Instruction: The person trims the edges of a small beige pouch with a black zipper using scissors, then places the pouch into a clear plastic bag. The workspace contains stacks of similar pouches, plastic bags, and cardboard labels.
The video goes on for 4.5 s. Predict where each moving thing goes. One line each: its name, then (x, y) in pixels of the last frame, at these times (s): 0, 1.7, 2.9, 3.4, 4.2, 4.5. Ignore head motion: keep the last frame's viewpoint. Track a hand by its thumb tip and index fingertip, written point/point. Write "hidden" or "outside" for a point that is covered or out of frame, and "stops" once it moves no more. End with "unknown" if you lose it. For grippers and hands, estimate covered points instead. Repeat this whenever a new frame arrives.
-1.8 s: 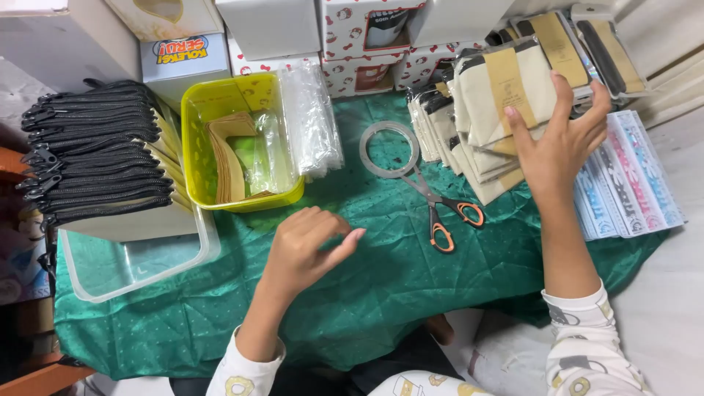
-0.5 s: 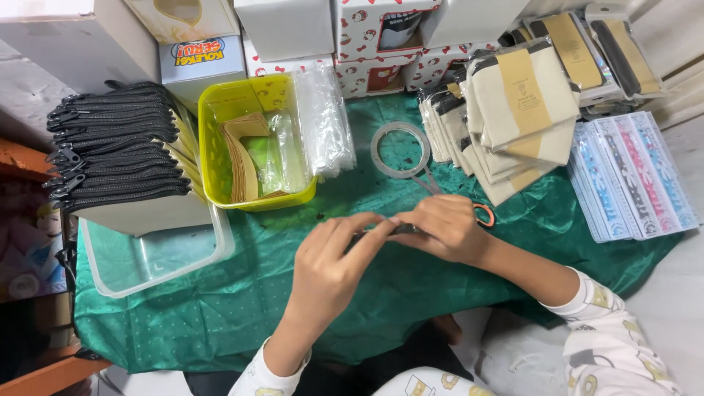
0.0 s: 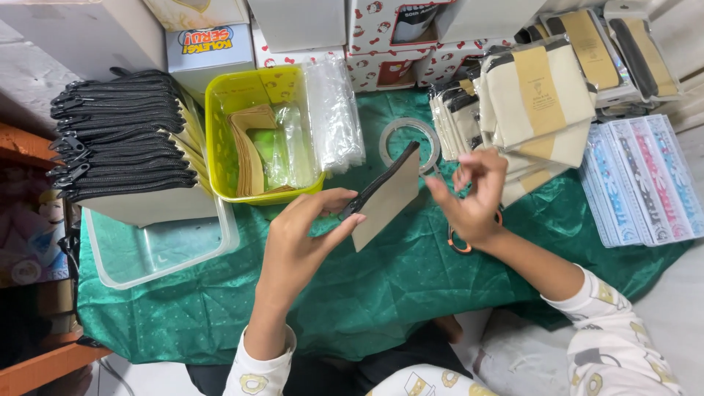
beige pouch with black zipper: (386, 196) (393, 186) (392, 193) (352, 214) (363, 204) (388, 194)
left hand: (358, 221)/(354, 194) (353, 213)/(355, 197) (365, 214)/(354, 202) (371, 213)/(355, 200) (369, 213)/(359, 201) (385, 221)/(369, 209)

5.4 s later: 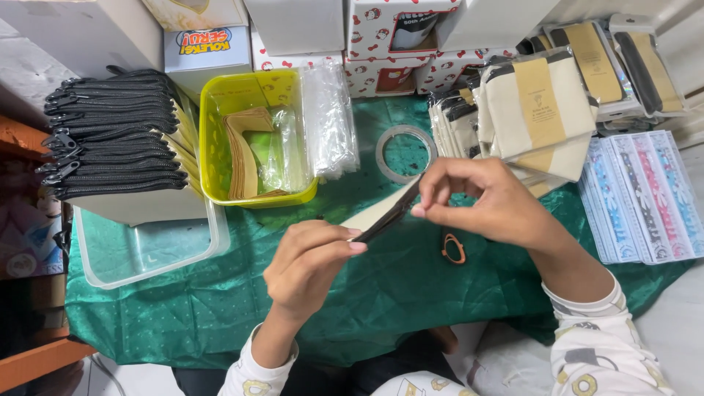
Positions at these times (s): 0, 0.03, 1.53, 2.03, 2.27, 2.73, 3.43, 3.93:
beige pouch with black zipper: (382, 213) (380, 210) (394, 198) (400, 209) (407, 213) (402, 230) (392, 245) (398, 272)
left hand: (355, 240)/(362, 244) (353, 238)/(359, 243) (357, 226)/(352, 194) (349, 230)/(354, 201) (360, 232)/(364, 204) (382, 250)/(393, 229) (380, 237)/(391, 224) (400, 252)/(394, 248)
right hand: (420, 213)/(417, 204) (421, 209)/(417, 200) (456, 240)/(447, 235) (451, 246)/(441, 243) (459, 224)/(452, 220) (404, 256)/(416, 245) (404, 254)/(392, 245) (405, 236)/(395, 234)

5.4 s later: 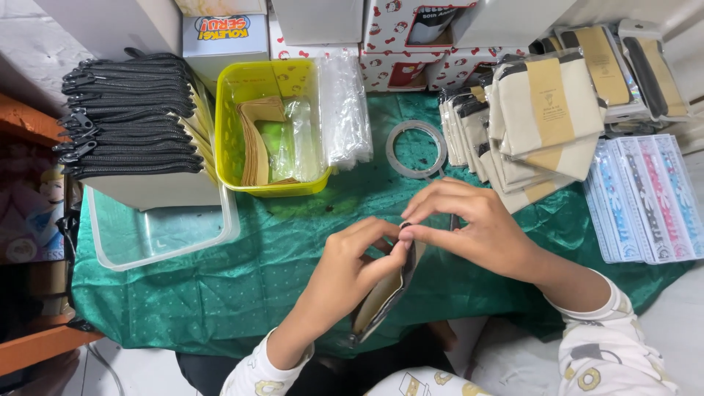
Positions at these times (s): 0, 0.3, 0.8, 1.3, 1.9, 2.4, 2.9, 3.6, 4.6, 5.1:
beige pouch with black zipper: (387, 288) (393, 286) (395, 285) (403, 292) (396, 289) (403, 268) (406, 263) (410, 289) (416, 290) (417, 292)
black and orange scissors: (453, 218) (453, 218) (453, 218) (462, 216) (455, 232) (423, 226) (430, 216) (434, 231) (433, 236) (432, 237)
left hand: (407, 244)/(405, 245) (413, 233)/(408, 232) (411, 225)/(406, 230) (416, 236)/(416, 236) (401, 233)/(394, 238) (387, 210)/(383, 225) (399, 209)/(397, 214) (414, 230)/(404, 238) (412, 233)/(404, 244) (412, 234)/(405, 244)
right hand: (406, 234)/(405, 228) (418, 219)/(412, 217) (450, 212)/(444, 204) (479, 254)/(480, 225) (433, 263)/(437, 243) (414, 282)/(414, 275) (422, 252)/(402, 228) (434, 288)/(406, 241) (440, 287)/(410, 256) (445, 292)/(412, 259)

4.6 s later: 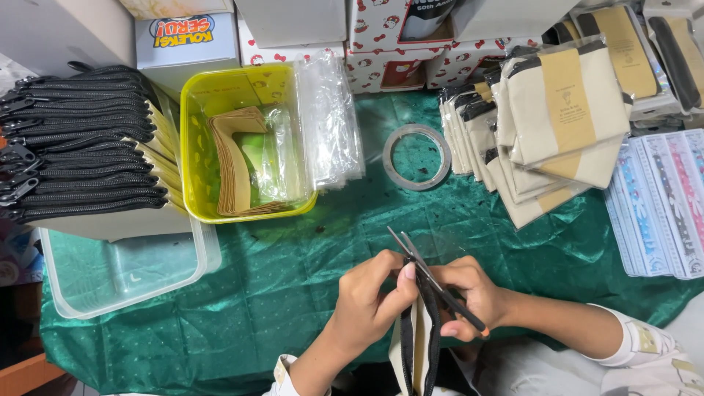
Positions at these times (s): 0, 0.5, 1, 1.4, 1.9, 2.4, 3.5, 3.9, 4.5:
black and orange scissors: (435, 284) (434, 284) (445, 261) (431, 281) (429, 277) (430, 281) stops
right hand: (445, 331)/(409, 286) (451, 338)/(412, 289) (456, 318)/(430, 291) (442, 342)/(408, 269) (440, 336)/(412, 264) (443, 338)/(412, 280) (453, 344)/(410, 288) (453, 342)/(412, 284) (449, 349)/(410, 283)

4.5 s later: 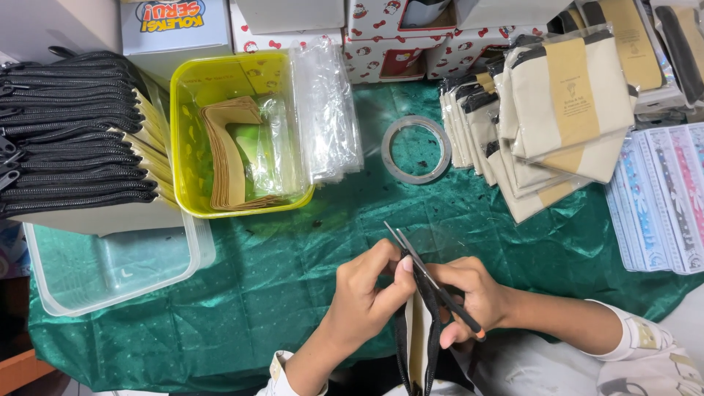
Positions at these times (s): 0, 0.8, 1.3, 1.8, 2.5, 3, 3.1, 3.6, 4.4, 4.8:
beige pouch with black zipper: (418, 332) (420, 332) (418, 330) (412, 330) (401, 328) (403, 329) (403, 329) (404, 329) (353, 328) (365, 329)
black and orange scissors: (432, 279) (433, 280) (439, 276) (435, 279) (433, 276) (436, 276) (436, 276) (433, 276) (485, 226) (479, 235)
left hand: (409, 262)/(393, 279) (408, 263)/(395, 279) (407, 261)/(400, 275) (407, 260)/(403, 274) (403, 259)/(399, 273) (407, 256)/(405, 270) (407, 257)/(405, 270) (407, 256)/(402, 270) (337, 287)/(345, 286) (376, 253)/(370, 256)
right hand: (449, 345)/(409, 278) (452, 343)/(411, 282) (460, 342)/(413, 288) (452, 345)/(414, 284) (445, 337)/(436, 297) (454, 340)/(432, 299) (450, 335)/(435, 299) (446, 341)/(431, 298) (488, 265)/(449, 255) (477, 279)/(442, 259)

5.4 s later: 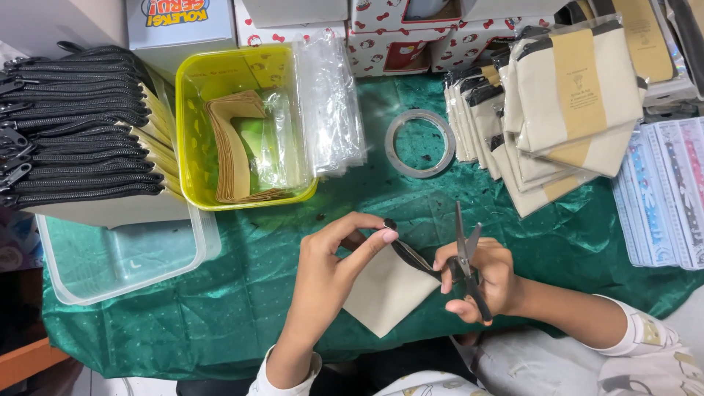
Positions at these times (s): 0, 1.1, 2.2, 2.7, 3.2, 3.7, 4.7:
beige pouch with black zipper: (392, 282) (408, 324) (430, 317) (432, 304) (438, 305) (423, 305) (397, 293)
black and orange scissors: (466, 265) (475, 233) (478, 225) (479, 228) (486, 226) (477, 223) (439, 254)
left hand: (392, 235)/(389, 238) (356, 267)/(351, 251) (431, 253)/(432, 251) (426, 256)/(454, 242) (440, 255)/(443, 239) (432, 254)/(429, 246) (394, 240)/(391, 227)
right hand: (448, 304)/(440, 268) (457, 264)/(444, 257) (447, 252)/(442, 245) (450, 251)/(450, 240) (452, 243)/(451, 237) (448, 245)/(446, 239) (431, 304)/(420, 258)

